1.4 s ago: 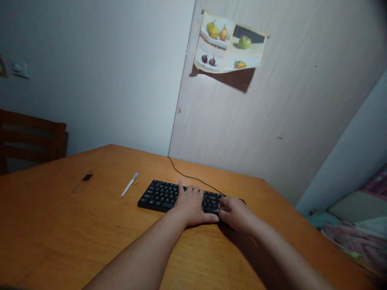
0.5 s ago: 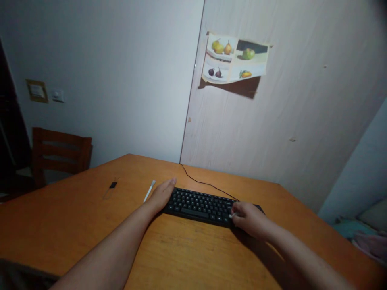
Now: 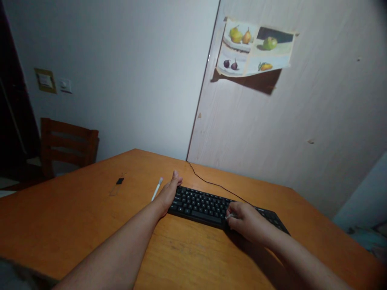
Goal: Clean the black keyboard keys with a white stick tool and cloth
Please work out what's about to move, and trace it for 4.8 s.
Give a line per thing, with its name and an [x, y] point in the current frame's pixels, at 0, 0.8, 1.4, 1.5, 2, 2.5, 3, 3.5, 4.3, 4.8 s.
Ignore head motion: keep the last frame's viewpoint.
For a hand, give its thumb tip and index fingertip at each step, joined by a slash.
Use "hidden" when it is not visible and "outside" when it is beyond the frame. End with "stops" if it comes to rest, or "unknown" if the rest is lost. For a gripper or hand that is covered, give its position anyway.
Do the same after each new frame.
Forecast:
small white cloth: [229, 217] [199, 202] [178, 192] [179, 188] [172, 196] [172, 215] [197, 220] [202, 223] [195, 220] [236, 232]
left hand: [173, 174]/[183, 179] [166, 169]/[181, 178] [163, 169]/[180, 178] [164, 169]/[180, 178] [161, 168]/[178, 177] [162, 169]/[178, 178] [166, 169]/[179, 179] [169, 170]/[180, 179] [171, 171]/[180, 179] [172, 171]/[179, 179]
right hand: [232, 221]/[230, 221] [186, 207]/[185, 207] [181, 194]/[181, 194] [181, 189]/[181, 189] [175, 198]/[172, 199] [177, 217]/[176, 219] [204, 222]/[201, 224] [207, 223]/[206, 225] [198, 221]/[198, 224] [240, 232]/[241, 238]

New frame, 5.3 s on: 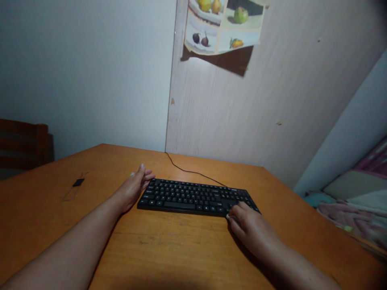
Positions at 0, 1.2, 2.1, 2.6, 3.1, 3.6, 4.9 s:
small white cloth: [228, 216] [249, 203] [221, 191] [242, 189] [244, 194] [228, 192] [225, 190]
left hand: [143, 165]/[153, 172] [145, 166]/[153, 173] [146, 168]/[154, 173] [149, 169]/[156, 174] [151, 170]/[158, 178] stops
right hand: [232, 218]/[232, 223] [249, 204]/[249, 207] [220, 192]/[221, 195] [239, 182]/[241, 187] [239, 188]/[246, 193] [227, 192]/[227, 195] [225, 189]/[226, 192]

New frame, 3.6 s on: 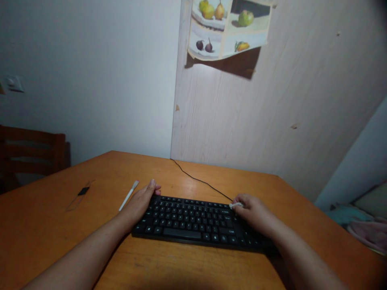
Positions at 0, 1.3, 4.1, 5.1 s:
small white cloth: [236, 205] [233, 203] [158, 196] [137, 237]
left hand: [154, 181]/[162, 189] [154, 181]/[162, 190] [139, 175]/[155, 181] [135, 173]/[154, 181]
right hand: [235, 206]/[235, 209] [233, 201]/[234, 205] [160, 195]/[161, 195] [147, 235]/[144, 240]

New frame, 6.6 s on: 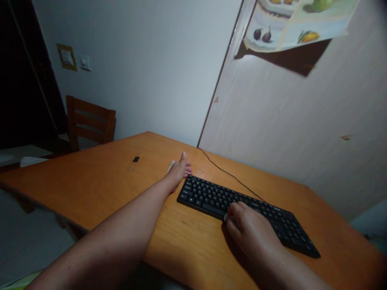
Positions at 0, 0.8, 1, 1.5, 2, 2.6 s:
small white cloth: [226, 217] [262, 231] [273, 234] [301, 245] [290, 232] [312, 242]
right hand: [231, 218]/[232, 223] [269, 232]/[267, 237] [279, 236]/[278, 241] [307, 247]/[306, 252] [294, 233]/[293, 237] [318, 245]/[316, 248]

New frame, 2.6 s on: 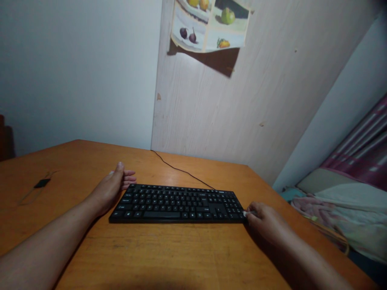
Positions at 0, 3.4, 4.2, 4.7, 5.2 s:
small white cloth: [246, 213] [224, 195] [199, 191] [180, 189] [162, 189]
right hand: [249, 214]/[249, 217] [228, 194]/[227, 195] [204, 194]/[201, 194] [185, 193]/[182, 192] [167, 191]/[164, 192]

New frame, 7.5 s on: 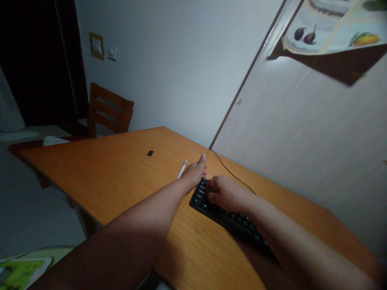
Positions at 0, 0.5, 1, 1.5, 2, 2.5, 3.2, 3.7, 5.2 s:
right hand: [213, 198]/[209, 199] [209, 208]/[205, 211] [222, 184]/[222, 184] [222, 197]/[218, 197] [226, 214]/[225, 216] [229, 190]/[227, 191] [228, 207]/[229, 212] [233, 219]/[232, 224] [238, 219]/[238, 223]

